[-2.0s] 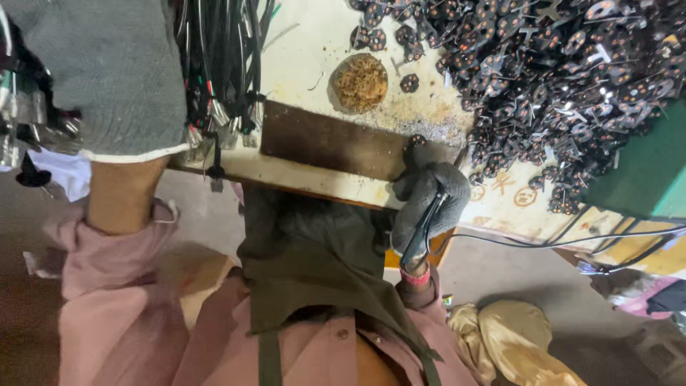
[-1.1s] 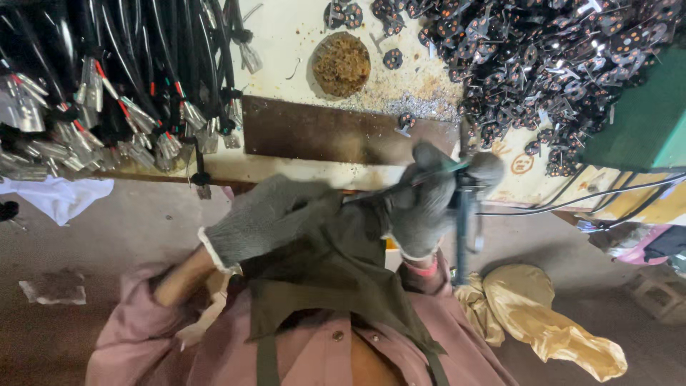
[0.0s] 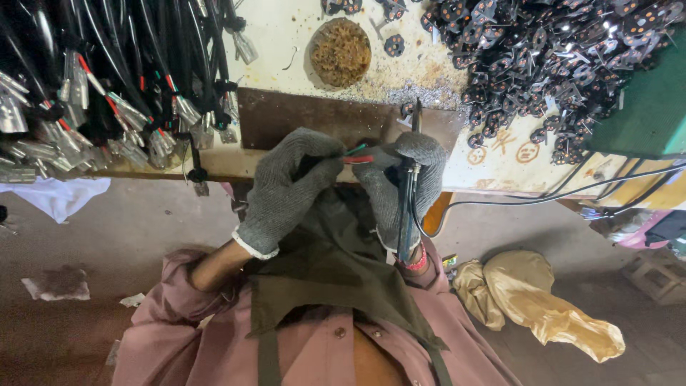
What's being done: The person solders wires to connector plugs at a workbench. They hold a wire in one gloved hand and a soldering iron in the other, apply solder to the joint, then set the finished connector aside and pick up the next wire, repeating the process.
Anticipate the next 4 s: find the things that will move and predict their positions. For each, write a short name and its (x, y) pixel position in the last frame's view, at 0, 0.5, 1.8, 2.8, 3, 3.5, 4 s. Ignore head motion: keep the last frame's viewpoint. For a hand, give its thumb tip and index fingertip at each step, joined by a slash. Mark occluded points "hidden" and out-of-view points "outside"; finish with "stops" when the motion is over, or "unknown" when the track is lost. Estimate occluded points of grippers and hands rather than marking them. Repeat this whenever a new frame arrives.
soldering iron: (409, 180) (414, 180) (412, 193) (406, 189) (425, 163) (400, 164) (403, 193)
black cable with red and green wires: (338, 159) (341, 165) (348, 158) (351, 167) (307, 88) (332, 133) (248, 173)
round black connector with metal tab: (407, 110) (407, 110) (407, 110) (407, 110) (407, 110) (365, 125) (358, 124)
left hand: (331, 164)/(331, 151) (336, 174)/(339, 155) (330, 187)/(348, 157) (346, 153)/(341, 150) (326, 86)/(315, 83) (338, 131)/(331, 125) (348, 137)/(341, 131)
right hand: (358, 170)/(399, 149) (363, 167)/(407, 148) (369, 172)/(383, 161) (380, 158)/(413, 155) (398, 127)/(429, 122) (367, 139)/(392, 123) (382, 178)/(390, 164)

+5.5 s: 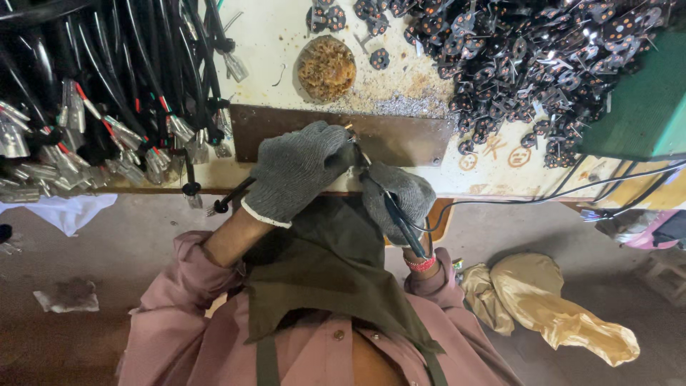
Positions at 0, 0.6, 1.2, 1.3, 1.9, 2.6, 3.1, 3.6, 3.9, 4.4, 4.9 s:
soldering iron: (389, 199) (392, 198) (388, 197) (389, 198) (460, 214) (411, 196) (377, 164) (399, 205) (399, 187) (391, 189) (400, 184)
black cable with red and green wires: (244, 187) (245, 183) (242, 184) (242, 184) (231, 187) (240, 181) (241, 181) (245, 197) (328, 161) (340, 158) (345, 155)
left hand: (345, 151)/(338, 143) (348, 151)/(339, 142) (345, 150)/(336, 142) (343, 149)/(336, 140) (332, 154)/(330, 151) (344, 154)/(335, 150) (350, 154)/(335, 144) (345, 146)/(333, 148) (336, 166)/(330, 152) (339, 165)/(335, 162) (345, 164)/(342, 160)
right hand: (367, 187)/(376, 174) (376, 186)/(378, 170) (368, 186)/(375, 171) (370, 184)/(378, 170) (426, 210)/(446, 179) (398, 178)/(396, 169) (359, 143)/(373, 128) (359, 183)/(382, 174) (356, 167)/(379, 154) (358, 161)/(376, 152) (362, 164)/(389, 150)

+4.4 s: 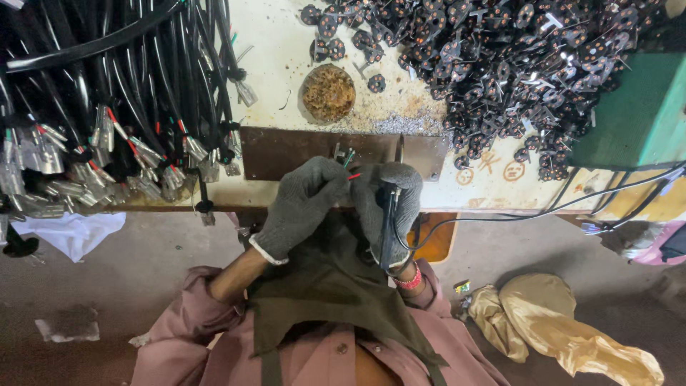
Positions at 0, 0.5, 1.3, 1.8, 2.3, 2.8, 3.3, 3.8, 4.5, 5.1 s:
soldering iron: (392, 204) (401, 198) (404, 193) (407, 206) (412, 198) (384, 197) (382, 195) (384, 192) (407, 193) (385, 222)
black cable with red and green wires: (343, 175) (348, 171) (349, 177) (334, 171) (290, 118) (339, 184) (339, 169) (344, 169) (250, 214) (250, 209)
round black connector with metal tab: (345, 155) (348, 153) (353, 153) (337, 143) (279, 86) (344, 160) (350, 166) (355, 163) (352, 161) (350, 159)
left hand: (342, 181)/(338, 178) (348, 179)/(345, 176) (351, 181)/(348, 174) (336, 170)/(335, 164) (304, 126)/(298, 122) (344, 193)/(341, 180) (337, 171)/(339, 159) (345, 167)/(339, 161) (345, 168)/(336, 164) (346, 172)/(340, 164)
right hand: (361, 178)/(377, 169) (364, 180)/(389, 166) (368, 180)/(394, 158) (373, 184)/(400, 171) (380, 174)/(401, 166) (363, 181)/(373, 165) (356, 171)/(366, 157) (350, 176)/(362, 155) (372, 184)/(382, 162) (368, 215)/(374, 198)

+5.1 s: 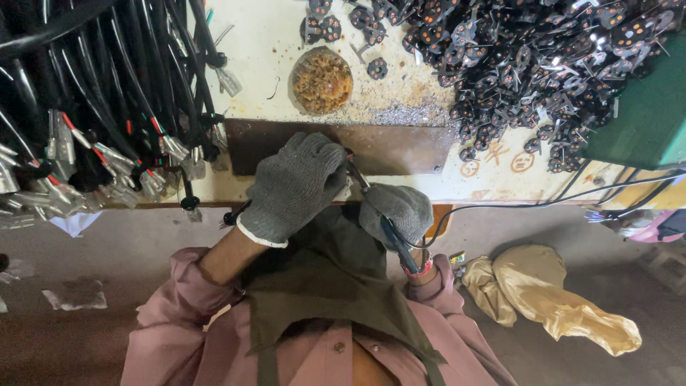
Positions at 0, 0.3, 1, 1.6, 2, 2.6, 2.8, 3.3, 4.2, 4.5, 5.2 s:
soldering iron: (384, 218) (378, 219) (383, 219) (385, 218) (383, 220) (382, 215) (385, 216) (422, 229) (364, 216) (456, 236) (387, 196)
black cable with red and green wires: (240, 211) (239, 209) (236, 218) (236, 216) (236, 214) (236, 212) (237, 211) (209, 215) (229, 214) (236, 214) (245, 208)
round black connector with metal tab: (347, 155) (348, 155) (349, 161) (350, 157) (351, 158) (350, 156) (350, 156) (311, 155) (342, 157) (348, 160) (359, 162)
round black connector with metal tab: hidden hidden hidden hidden hidden hidden hidden hidden (387, 157) (380, 135) (380, 135)
left hand: (342, 169)/(335, 161) (343, 167)/(336, 163) (346, 165)/(334, 163) (346, 162)/(331, 163) (344, 167)/(336, 161) (344, 165)/(334, 159) (344, 164)/(333, 159) (310, 159)/(302, 161) (335, 158)/(325, 163) (342, 164)/(333, 167) (341, 169)/(338, 158)
right hand: (366, 209)/(372, 193) (358, 206)/(368, 198) (363, 208)/(370, 193) (366, 205)/(373, 194) (359, 208)/(367, 195) (363, 208)/(370, 193) (365, 206)/(372, 193) (409, 192)/(414, 174) (367, 186)/(368, 170) (432, 204)/(422, 181) (371, 183)/(373, 166)

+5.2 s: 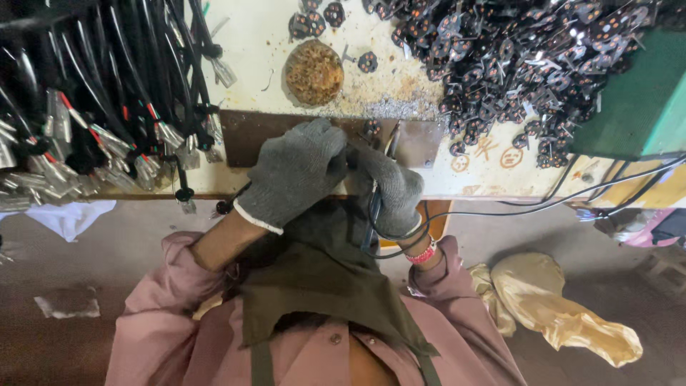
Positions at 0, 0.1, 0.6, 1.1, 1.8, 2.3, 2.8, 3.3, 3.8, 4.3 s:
soldering iron: (378, 188) (381, 190) (425, 197) (418, 190) (414, 187) (443, 194) (393, 192) (397, 195) (394, 204) (399, 194)
black cable with red and green wires: (34, 7) (34, 7) (34, 7) hidden hidden (332, 187) (321, 168) (324, 174) (331, 191) (331, 173)
left hand: (333, 160)/(330, 149) (319, 169)/(315, 146) (439, 98)/(479, 53) (89, 49)/(40, 5) (145, 178)/(132, 152) (315, 196)/(320, 183) (319, 181)/(316, 170) (322, 182)/(321, 176) (324, 188)/(325, 189) (330, 183)/(330, 174)
right hand: (362, 175)/(364, 158) (368, 174)/(370, 161) (420, 162)/(423, 157) (405, 155)/(407, 152) (404, 154)/(404, 153) (403, 165)/(413, 148) (358, 172)/(380, 157) (343, 189)/(373, 163) (346, 195)/(363, 180) (349, 186)/(381, 159)

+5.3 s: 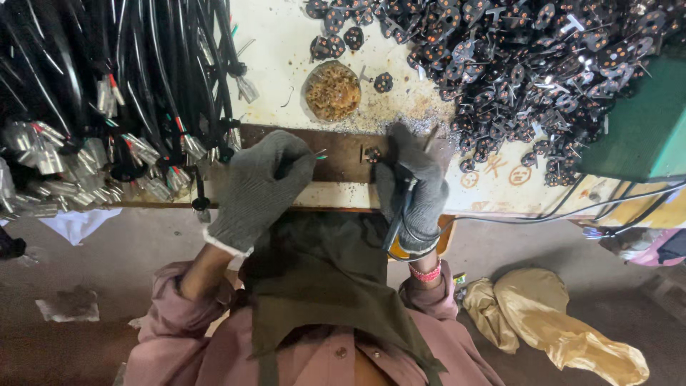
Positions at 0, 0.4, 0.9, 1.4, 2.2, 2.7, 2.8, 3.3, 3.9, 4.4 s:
soldering iron: (407, 193) (387, 191) (395, 220) (386, 217) (385, 217) (378, 219) (384, 218) (383, 217) (453, 226) (416, 207)
black cable with red and green wires: (305, 159) (303, 156) (328, 162) (327, 167) (237, 209) (237, 207) (237, 208) (238, 206) (235, 204) (248, 200)
round black connector with metal tab: (372, 154) (351, 148) (344, 154) (345, 154) (347, 153) (349, 156) (350, 159) (348, 157) (343, 155) (357, 158)
left hand: (312, 156)/(303, 151) (313, 157)/(307, 153) (336, 163)/(329, 155) (336, 164)/(332, 154) (343, 173)/(338, 158) (341, 170)/(337, 156) (342, 171)/(338, 157) (341, 170)/(337, 157) (336, 167)/(335, 161) (353, 175)/(344, 166)
right hand: (374, 165)/(400, 153) (351, 161)/(376, 149) (377, 201)/(377, 189) (365, 202)/(368, 191) (363, 204)/(369, 191) (361, 206)/(368, 189) (360, 206)/(369, 187) (358, 199)/(367, 184) (431, 219)/(444, 192) (397, 176)/(412, 161)

